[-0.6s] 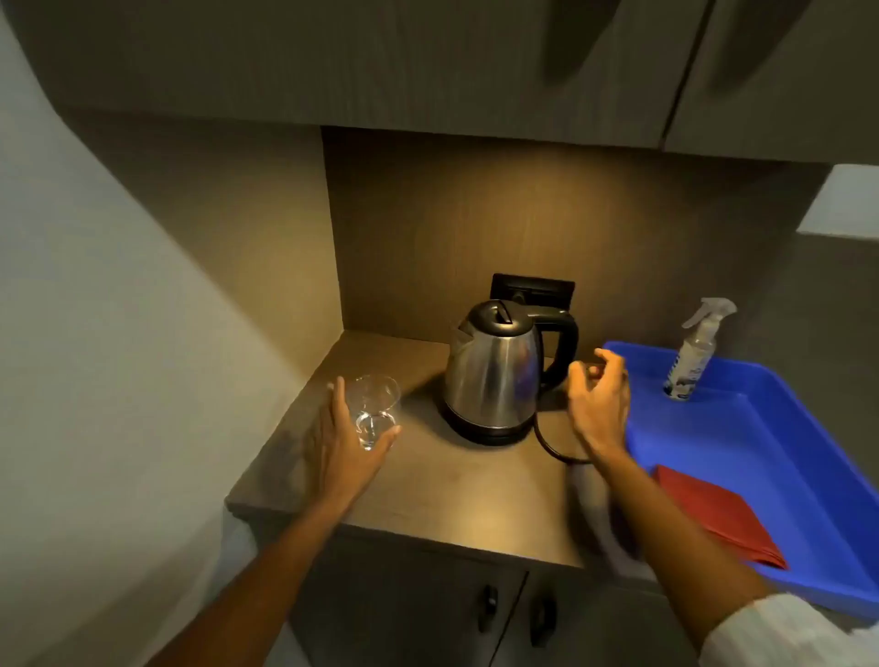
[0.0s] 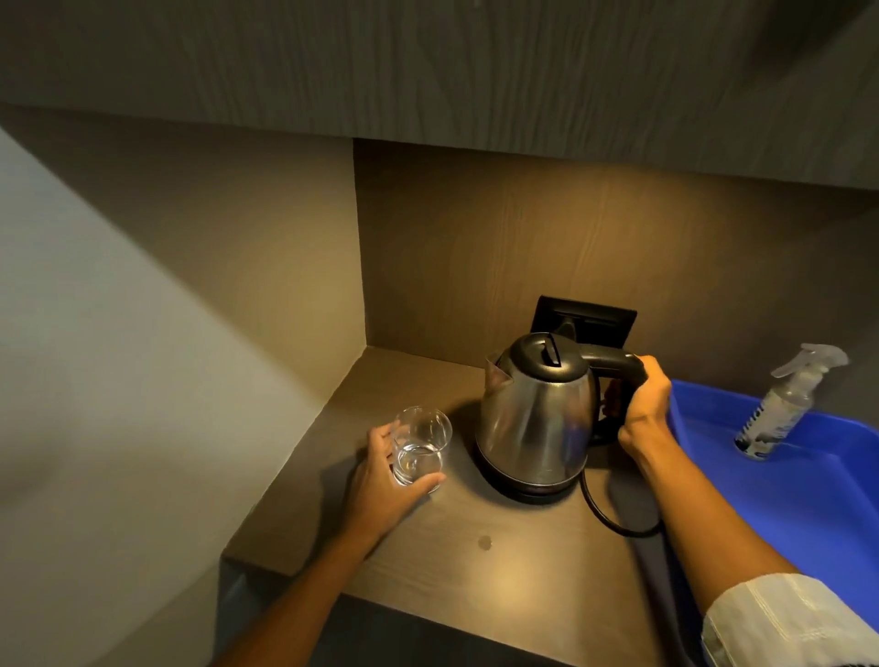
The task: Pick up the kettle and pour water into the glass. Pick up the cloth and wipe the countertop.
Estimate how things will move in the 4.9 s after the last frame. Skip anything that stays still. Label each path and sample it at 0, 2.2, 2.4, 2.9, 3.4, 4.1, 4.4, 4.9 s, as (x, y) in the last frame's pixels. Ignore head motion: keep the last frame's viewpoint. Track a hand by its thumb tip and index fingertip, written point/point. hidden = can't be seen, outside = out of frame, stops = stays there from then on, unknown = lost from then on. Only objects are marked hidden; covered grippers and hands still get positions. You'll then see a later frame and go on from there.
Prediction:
stainless steel electric kettle: (538, 415) (526, 399) (529, 412) stops
red cloth: (828, 630) (828, 630) (828, 630) (828, 630) (828, 630) (812, 637) (796, 546) (535, 577)
left hand: (447, 480)/(398, 425) (448, 479)/(401, 429) (445, 478)/(403, 428) (449, 479)/(400, 426) (437, 476)/(389, 427) (758, 590)/(769, 554) (759, 548)/(724, 477) (430, 507)/(410, 472)
right hand: (634, 358)/(613, 371) (511, 283)/(542, 324) (555, 290)/(566, 341) (639, 368)/(620, 379) (658, 393)/(645, 402) (801, 638)/(846, 613) (830, 532)/(847, 493) (536, 569)/(543, 524)

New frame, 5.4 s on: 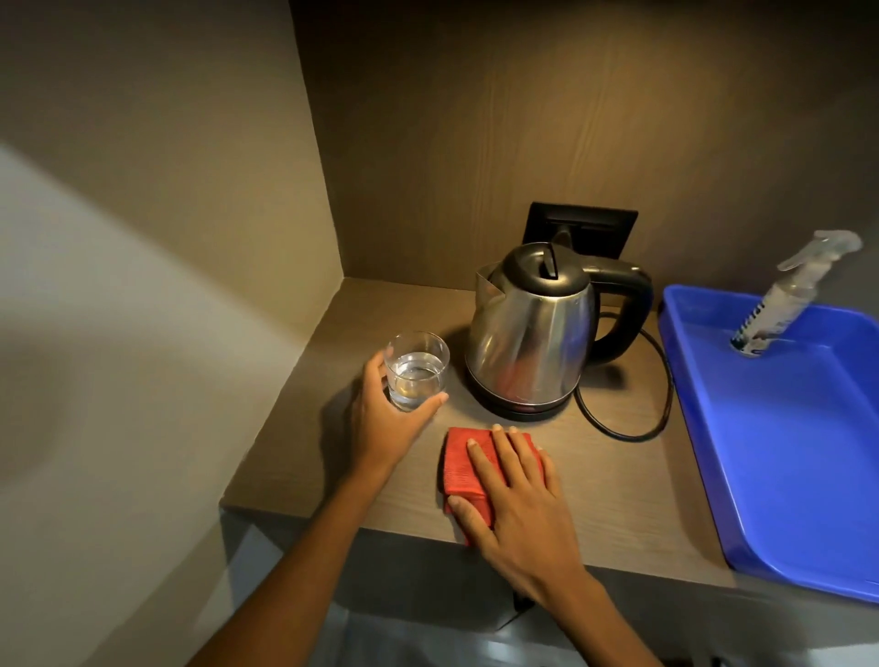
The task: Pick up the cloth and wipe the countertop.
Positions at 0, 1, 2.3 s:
clear drinking glass: (415, 371) (374, 411) (410, 415)
red cloth: (488, 474) (465, 487) outside
left hand: (447, 401)/(389, 350) (408, 444)/(348, 387) (808, 445)/(809, 422)
right hand: (455, 493)/(471, 440) (453, 505)/(444, 458) (870, 446)/(864, 453)

